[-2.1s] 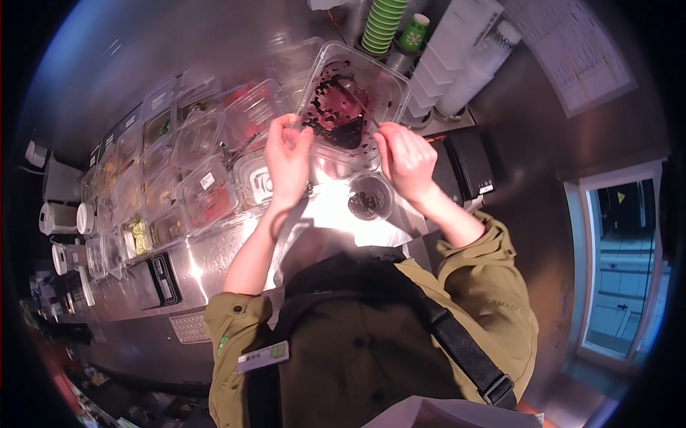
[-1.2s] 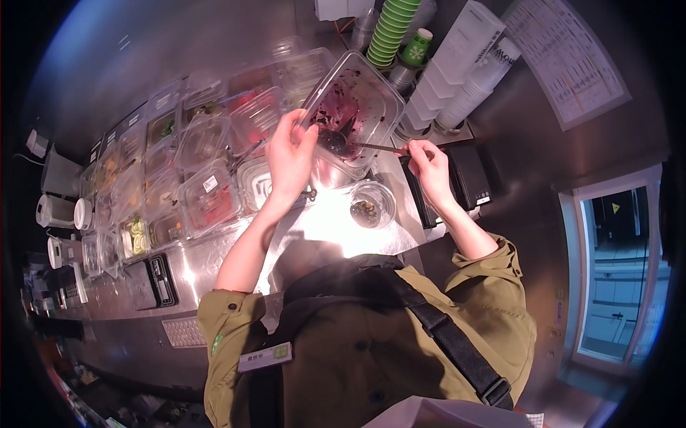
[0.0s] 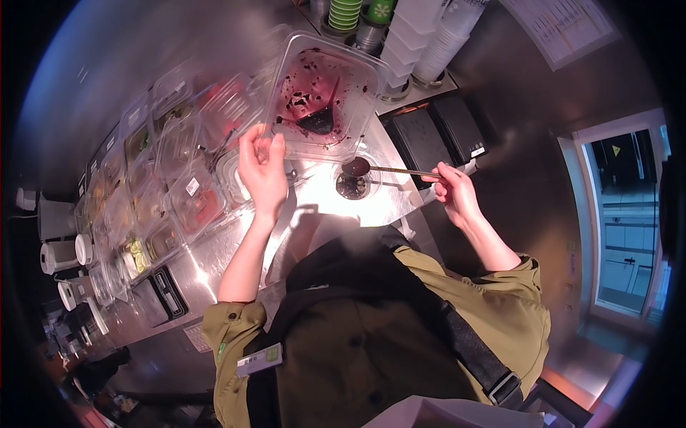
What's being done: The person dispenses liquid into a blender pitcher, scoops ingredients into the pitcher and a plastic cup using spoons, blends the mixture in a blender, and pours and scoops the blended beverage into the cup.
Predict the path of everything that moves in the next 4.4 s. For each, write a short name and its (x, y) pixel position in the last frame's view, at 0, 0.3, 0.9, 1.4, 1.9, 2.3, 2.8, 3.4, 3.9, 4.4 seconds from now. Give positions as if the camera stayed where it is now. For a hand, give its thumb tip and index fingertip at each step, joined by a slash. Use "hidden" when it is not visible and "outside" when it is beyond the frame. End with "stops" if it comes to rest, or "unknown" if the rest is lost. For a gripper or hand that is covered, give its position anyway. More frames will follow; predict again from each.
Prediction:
clear tub of dark berries: (322, 98) (336, 109) (349, 122) (309, 96) (305, 119) (316, 135) stops
long-handled perforated spoon: (394, 170) (390, 171) (391, 179) (388, 192) (392, 128) (342, 122) (331, 133) stops
clear plastic cup: (356, 180) (356, 180) (356, 180) (356, 180) (356, 180) (356, 180) (356, 180) (290, 225) (224, 259) (207, 243)
long-handled metal spoon: (280, 175) (280, 175) (280, 175) (280, 175) (280, 175) (280, 175) (280, 175) (280, 175) (247, 168) (253, 180)
left hand: (279, 137)/(265, 128) (290, 158)/(275, 146) (309, 179)/(297, 168) (264, 125)/(257, 118) (271, 107)/(273, 99) (287, 119)/(287, 109) (294, 126)/(293, 115) (322, 231)/(276, 216) (260, 263)/(218, 257) (244, 257)/(205, 245)
right hand: (443, 163)/(436, 172) (439, 168)/(432, 175) (436, 175)/(428, 182) (414, 213)/(419, 207) (446, 124)/(436, 135) (361, 103)/(360, 114) (382, 109)/(386, 108) (323, 177)/(319, 165) (274, 161)/(268, 157) (281, 162)/(275, 166)

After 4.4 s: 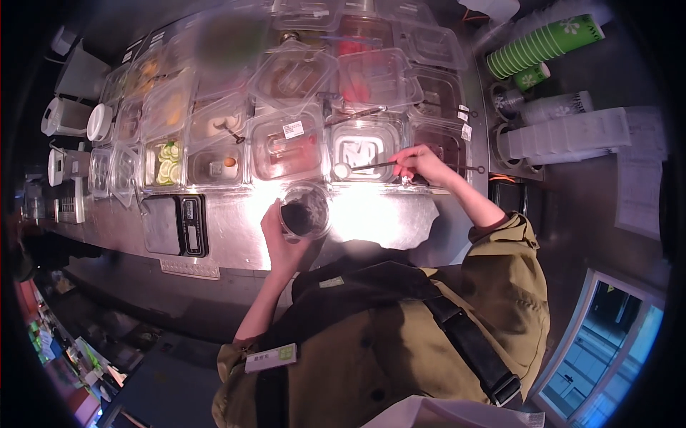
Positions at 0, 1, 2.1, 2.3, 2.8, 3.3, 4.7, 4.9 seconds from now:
clear plastic cup: (303, 212) (311, 211) (317, 196) (320, 193) (337, 189) (322, 208) (201, 291) (207, 304)
long-handled metal spoon: (370, 166) (367, 141) (375, 174) (384, 167) (371, 193) (372, 213) (379, 163) (379, 163)
left hand: (313, 233)/(276, 202) (323, 239)/(289, 203) (314, 231)/(288, 191) (312, 228)/(288, 186) (342, 208)/(305, 170) (329, 215)/(296, 187) (211, 278)/(185, 301) (216, 290)/(188, 312)
right hand: (399, 162)/(388, 160) (404, 150)/(387, 141) (414, 175)/(404, 173) (424, 176)/(414, 171) (426, 209)/(416, 199) (424, 229)/(409, 220) (448, 74)/(461, 78) (451, 61)/(461, 64)

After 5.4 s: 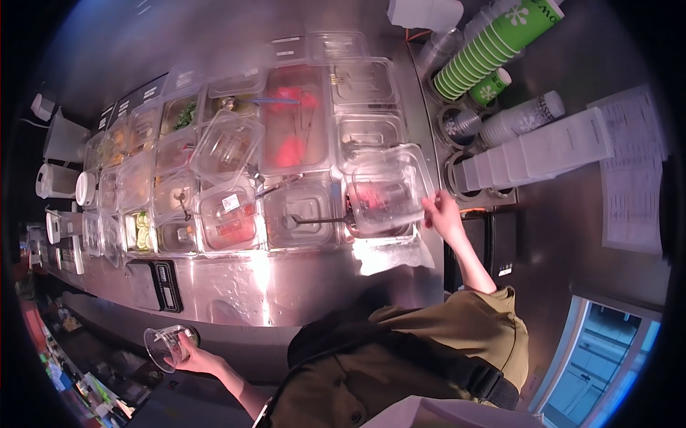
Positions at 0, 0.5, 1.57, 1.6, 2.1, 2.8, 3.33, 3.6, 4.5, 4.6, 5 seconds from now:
clear plastic cup: (171, 347) (183, 378) (198, 403) (195, 400) (148, 394) (116, 355) (117, 362) (108, 352) (95, 344) (95, 339) (99, 345)
clear berry tub lid: (388, 190) (370, 198) (370, 198) (370, 198) (370, 198) (370, 198) (370, 198) (370, 198) (370, 198) (370, 198) hidden
clear square container lid: (135, 182) (135, 182) (135, 182) (135, 182) (140, 181) (156, 216) (149, 224) (145, 230) stops
clear plastic tub lid: (236, 75) (236, 75) (236, 75) (236, 75) (236, 75) (236, 75) (236, 75) (236, 75) (253, 74) (271, 79) (253, 73)
left hand: (181, 335)/(166, 355) (190, 366)/(179, 386) (196, 393)/(201, 410) (194, 392)/(199, 409) (148, 386)/(150, 398) (117, 348)/(116, 361) (117, 352)/(118, 366) (110, 342)/(108, 354) (100, 337)/(96, 345) (97, 330)/(94, 340) (100, 338)/(98, 355)
right hand: (423, 199)/(429, 202) (376, 60)/(386, 65) (260, 209)/(266, 201) (233, 213)/(236, 204) (160, 173)/(159, 167) (169, 229)/(167, 214) (159, 218)/(159, 208) (149, 199)/(151, 190) (248, 87)/(251, 74) (275, 88)/(275, 78) (256, 84)/(258, 74)

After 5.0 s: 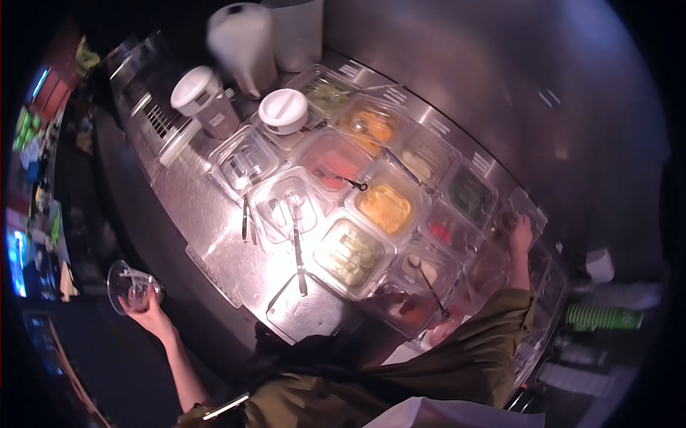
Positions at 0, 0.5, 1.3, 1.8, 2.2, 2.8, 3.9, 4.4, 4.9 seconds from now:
clear plastic cup: (135, 289) (131, 291) (95, 286) (75, 209) (58, 204) (54, 149) (64, 102) (85, 71) (113, 53)
left hand: (148, 288)/(120, 293) (149, 290)/(125, 298) (116, 284)/(105, 289) (93, 212)/(89, 213) (71, 204)/(67, 216) (63, 151)/(60, 157) (68, 108)/(68, 106) (85, 82)/(85, 78) (103, 49)/(104, 47)
right hand: (512, 225)/(517, 218) (508, 232)/(513, 227) (158, 152)/(154, 149) (133, 176)/(139, 172) (78, 184)/(79, 184) (81, 141)/(83, 139) (69, 105)/(73, 102) (86, 79)/(91, 72) (114, 58)/(118, 55)

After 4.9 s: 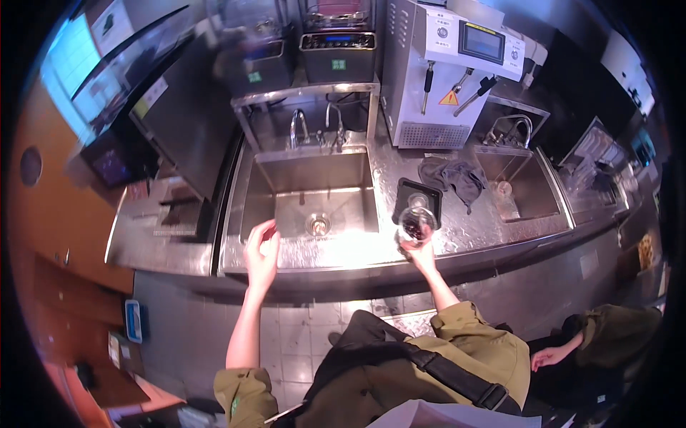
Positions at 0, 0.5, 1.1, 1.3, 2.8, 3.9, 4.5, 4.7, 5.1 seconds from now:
clear plastic cup: (416, 226) (442, 215) (442, 215) (442, 215) (442, 215) (442, 215) (345, 201) (343, 213) (346, 215)
clear blender sound cover: (337, 11) (337, 11) outside outside hidden hidden hidden hidden hidden
clear blender pitcher: (337, 15) (337, 15) (337, 15) outside (434, 271) (499, 328) (441, 225) (383, 206) (374, 199)
black pitcher lid: hidden hidden outside outside (302, 215) (293, 238) stops
left hand: (275, 236)/(272, 224) (304, 37)/(308, 26) outside outside (303, 198)/(302, 193) (435, 242)/(429, 195) (352, 222)/(340, 183) (344, 230)/(340, 199) (353, 228)/(348, 198)
right hand: (402, 243)/(417, 224) (476, 231)/(490, 224) (376, 7)/(388, 2) outside (420, 309)/(418, 317) (491, 339)/(496, 341) (460, 241)/(468, 242) (403, 208)/(410, 202) (372, 199)/(373, 192)

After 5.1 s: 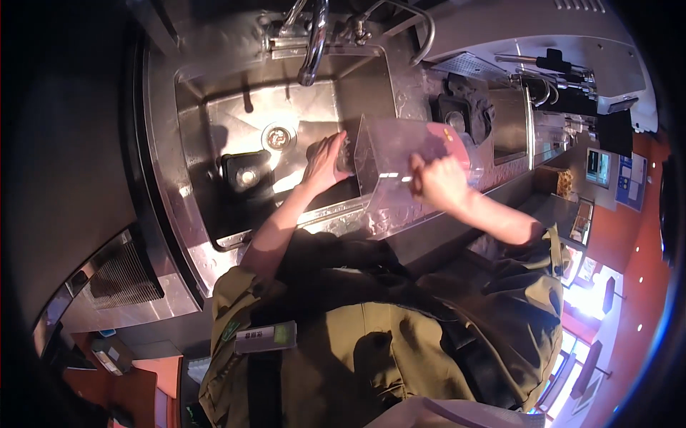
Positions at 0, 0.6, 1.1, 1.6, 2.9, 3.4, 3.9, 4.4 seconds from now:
clear blender pitcher: (409, 166) (382, 159) (372, 149) (376, 149) (375, 140) (367, 136) (371, 137) (375, 133)
left hand: (350, 174)/(343, 132) (344, 171)/(338, 131) (349, 171)/(339, 131) (350, 172)/(338, 131) (366, 169)/(356, 127) (369, 165)/(357, 126) (366, 163)/(352, 126) unknown
right hand: (419, 180)/(423, 172) (424, 164)/(425, 158) (419, 159)/(420, 153) (416, 166)/(415, 158) (418, 143)/(418, 141) (423, 152)/(420, 144) (416, 160)/(414, 155) (415, 149)/(412, 143)

